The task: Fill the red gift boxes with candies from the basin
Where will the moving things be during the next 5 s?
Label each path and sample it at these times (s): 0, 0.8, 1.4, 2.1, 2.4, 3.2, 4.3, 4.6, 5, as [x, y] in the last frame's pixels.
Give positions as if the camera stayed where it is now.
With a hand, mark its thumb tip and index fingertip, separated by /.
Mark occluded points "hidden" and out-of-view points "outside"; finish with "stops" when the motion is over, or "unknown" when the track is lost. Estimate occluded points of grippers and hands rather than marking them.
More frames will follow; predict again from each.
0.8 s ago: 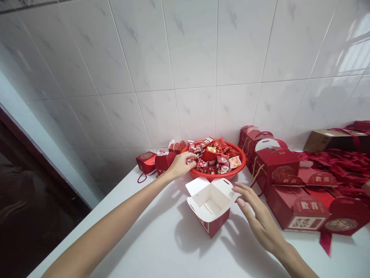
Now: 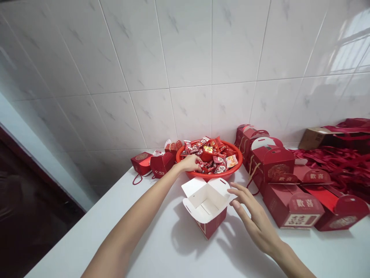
red candy packet with white dots: hidden [197, 164] [199, 159] [202, 159] [203, 168] [211, 201] [205, 210] stops
left hand: [200, 171]/[203, 165] [203, 155]/[202, 153] [197, 156]/[197, 151] [196, 161]/[198, 152] [205, 174]/[208, 166] [198, 200]/[207, 204] [207, 169]/[209, 167] [206, 170]/[209, 162] [206, 166]/[204, 166]
right hand: [234, 202]/[226, 193] [233, 201]/[225, 195] [234, 201]/[225, 194] [236, 199]/[228, 191] [239, 197]/[235, 184] [231, 206]/[224, 198] [232, 207]/[227, 205] stops

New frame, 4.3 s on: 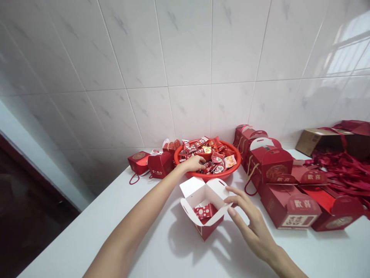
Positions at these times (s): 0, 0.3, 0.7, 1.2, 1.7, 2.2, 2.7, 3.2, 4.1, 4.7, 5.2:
red and white candy packet: hidden hidden hidden hidden hidden hidden hidden [200, 164] [208, 199] [199, 217] [199, 217]
left hand: [205, 169]/[207, 167] [204, 171]/[207, 163] [205, 167]/[202, 166] [201, 164]/[203, 159] [200, 167]/[201, 166] [195, 164]/[199, 163] [195, 165]/[199, 163] [194, 162]/[198, 163] [203, 199]/[210, 196] [191, 166]/[197, 166] [209, 170]/[208, 172]
right hand: [230, 208]/[225, 207] [231, 208]/[225, 206] [230, 208]/[225, 207] [231, 208]/[225, 208] [230, 208]/[225, 206] [230, 209]/[226, 206] [231, 209]/[225, 207] [231, 208]/[228, 217] [218, 237]/[217, 227] stops

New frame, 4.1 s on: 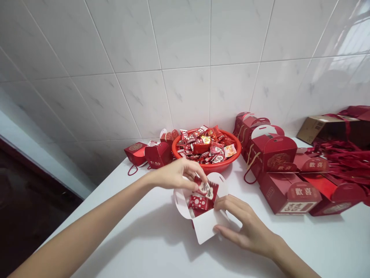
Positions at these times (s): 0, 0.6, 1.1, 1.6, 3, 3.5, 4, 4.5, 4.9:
red gift box with cream label: [202, 208] [200, 206] [200, 206] [200, 206] [205, 209] [207, 209] [206, 215] [205, 215] [210, 215]
red and white candy packet: [206, 189] [197, 207] [197, 207] [197, 207] [197, 207] hidden hidden hidden hidden
left hand: [201, 189]/[209, 186] [189, 155]/[195, 156] [208, 159]/[207, 162] unknown
right hand: [217, 225]/[215, 216] [216, 226]/[215, 216] [216, 225]/[214, 215] [216, 225]/[214, 215] [222, 203]/[224, 181] [218, 201]/[220, 188] [222, 203]/[217, 185] [210, 222]/[206, 201] [204, 229]/[210, 200]

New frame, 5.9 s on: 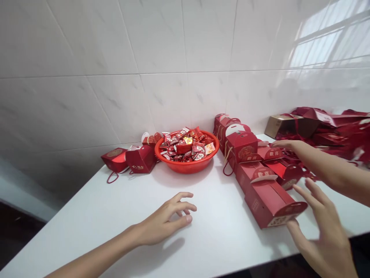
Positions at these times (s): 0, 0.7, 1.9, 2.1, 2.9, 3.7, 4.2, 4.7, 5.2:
red gift box with cord handles and round gold emblem: [141, 159] [139, 160] [184, 197] [184, 196] [186, 188] [189, 186] stops
pink and orange candy packet: [210, 148] [210, 148] [210, 148] [210, 148] [210, 148] [210, 148] [210, 148] [209, 147] [198, 139]
left hand: [192, 217]/[196, 215] [128, 162]/[135, 149] [177, 208]/[178, 207] [175, 201]/[182, 186] [174, 187]/[176, 175] [195, 162]/[191, 161] [200, 147]/[202, 150] [211, 152]/[205, 150] [196, 141]/[195, 135]
right hand: [289, 210]/[295, 185] [209, 230]/[202, 230] [198, 199]/[187, 198] [197, 200]/[189, 177] [196, 189]/[201, 168] [209, 177]/[206, 173] [209, 177]/[205, 176] [209, 176]/[205, 176] [211, 173]/[208, 173]

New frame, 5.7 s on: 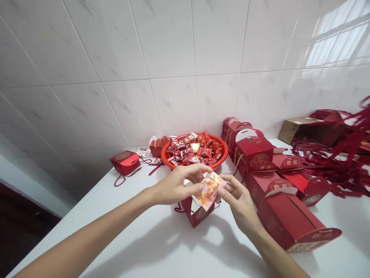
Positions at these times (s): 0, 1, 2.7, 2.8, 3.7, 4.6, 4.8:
red gift box with cord handles and round gold emblem: [198, 207] [198, 207] [194, 202] stops
pink and orange candy packet: [209, 190] [203, 193] [197, 201] [203, 198] stops
red and gold candy packet: [195, 148] [195, 148] [195, 148] [195, 148] [191, 139] [197, 183] [192, 196]
left hand: [207, 186]/[214, 175] [207, 195]/[204, 210] [173, 209]/[178, 211] unknown
right hand: [218, 187]/[216, 183] [218, 189]/[217, 204] [207, 192]/[208, 197] [209, 192]/[208, 196] [212, 193]/[208, 194] stops

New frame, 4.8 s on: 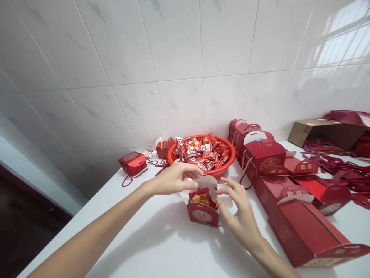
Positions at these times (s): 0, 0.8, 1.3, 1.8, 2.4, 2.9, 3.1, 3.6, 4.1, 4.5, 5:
red gift box with cord handles and round gold emblem: [203, 205] [204, 204] [204, 204] [205, 204] [204, 205] [203, 211] [203, 208] [203, 209] [204, 210] [203, 212] [204, 219]
left hand: [199, 186]/[204, 180] [210, 165]/[216, 168] [207, 165]/[215, 163] [211, 155]/[211, 157] [194, 202]/[199, 190] [194, 220]/[200, 187] [199, 224]/[204, 196] [197, 204]/[196, 179] [196, 205]/[198, 197] [197, 206]/[197, 198] [195, 204]/[196, 200]
right hand: [220, 198]/[216, 196] [218, 198]/[215, 194] [219, 198]/[215, 194] [220, 198]/[216, 195] [220, 199]/[216, 192] [212, 205]/[212, 188] [211, 207]/[204, 197] [213, 203]/[207, 197] [215, 197]/[212, 190] [217, 195]/[217, 191] [229, 184]/[226, 178]

